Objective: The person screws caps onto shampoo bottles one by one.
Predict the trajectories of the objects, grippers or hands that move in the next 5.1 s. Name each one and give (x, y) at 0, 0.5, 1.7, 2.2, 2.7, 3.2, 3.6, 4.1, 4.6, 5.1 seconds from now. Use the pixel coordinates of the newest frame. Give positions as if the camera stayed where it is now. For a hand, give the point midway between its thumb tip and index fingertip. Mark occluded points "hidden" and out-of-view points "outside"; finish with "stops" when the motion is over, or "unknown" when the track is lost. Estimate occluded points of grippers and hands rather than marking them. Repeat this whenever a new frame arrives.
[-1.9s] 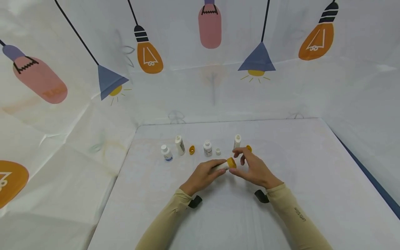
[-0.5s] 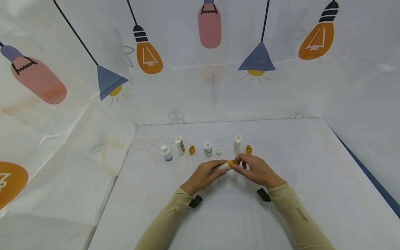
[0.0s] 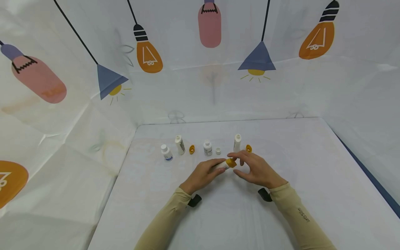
white shampoo bottle: (221, 166) (221, 166) (221, 166) (221, 165) (221, 165) (221, 165) (220, 166) (214, 165) (193, 158) (181, 159)
orange bottle cap: (231, 163) (231, 164) (231, 164) (231, 163) (231, 163) (231, 163) (231, 163) (221, 161) (197, 151) (182, 151)
left hand: (226, 167) (227, 167) (226, 167) (227, 166) (228, 166) (228, 166) (227, 167) (219, 165) (195, 156) (182, 157)
right hand: (233, 165) (234, 166) (233, 167) (233, 168) (234, 167) (234, 167) (232, 168) (230, 163) (235, 158) (241, 155)

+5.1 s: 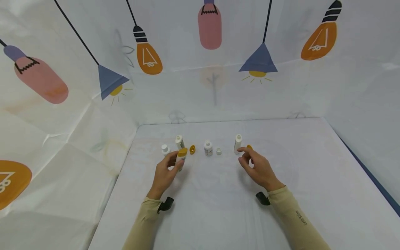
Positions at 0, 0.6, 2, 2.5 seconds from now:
white shampoo bottle: (180, 160) (168, 165) (167, 169) (167, 169)
orange bottle cap: (182, 152) (166, 157) (162, 157) hidden
left hand: (181, 158) (167, 162) (157, 155) (178, 160)
right hand: (241, 156) (246, 156) (254, 151) (256, 154)

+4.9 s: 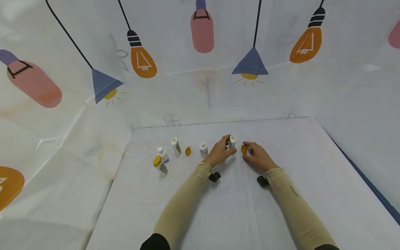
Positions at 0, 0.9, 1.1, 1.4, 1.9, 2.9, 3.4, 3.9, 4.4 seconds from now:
white shampoo bottle: (233, 144) (232, 145) (231, 145) (229, 149) (228, 151) (220, 155) (223, 157) stops
orange bottle cap: (244, 149) (244, 149) (244, 149) (244, 149) (246, 149) (243, 148) (239, 150) (236, 152) (234, 153)
left hand: (235, 143) (235, 144) (234, 145) (233, 147) (232, 151) (223, 157) (226, 158) stops
right hand: (245, 150) (246, 151) (246, 151) (246, 151) (247, 150) (245, 151) (241, 153) (237, 155) (236, 156)

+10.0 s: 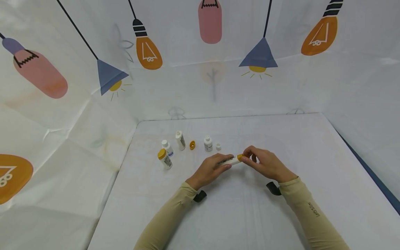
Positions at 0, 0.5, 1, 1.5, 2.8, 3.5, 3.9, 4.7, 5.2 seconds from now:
white shampoo bottle: (230, 161) (228, 159) (229, 161) (229, 162) (226, 161) (226, 162) (226, 161) (222, 159) (202, 158)
orange bottle cap: (241, 158) (239, 154) (240, 156) (240, 158) (237, 157) (237, 158) (238, 158) (233, 154) (206, 151)
left hand: (233, 163) (231, 160) (231, 161) (232, 164) (230, 163) (229, 165) (230, 164) (227, 161) (206, 158)
right hand: (244, 161) (242, 158) (241, 160) (241, 160) (240, 161) (239, 162) (239, 162) (237, 157) (241, 156)

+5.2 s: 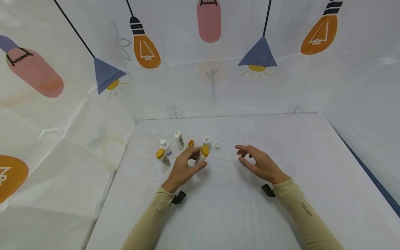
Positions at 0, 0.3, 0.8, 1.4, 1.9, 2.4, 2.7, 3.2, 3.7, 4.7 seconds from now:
white shampoo bottle: (201, 158) (183, 158) (149, 153) (142, 158) (145, 160) stops
orange bottle cap: (205, 151) (184, 150) (142, 144) (137, 151) (141, 154) stops
left hand: (205, 158) (186, 158) (147, 151) (141, 155) (144, 159) (144, 159) (144, 160) (136, 158) (134, 150) (180, 134)
right hand: (240, 156) (244, 153) (251, 146) (255, 143) (248, 142) (234, 138) (227, 139) (223, 143) (219, 144) (217, 147)

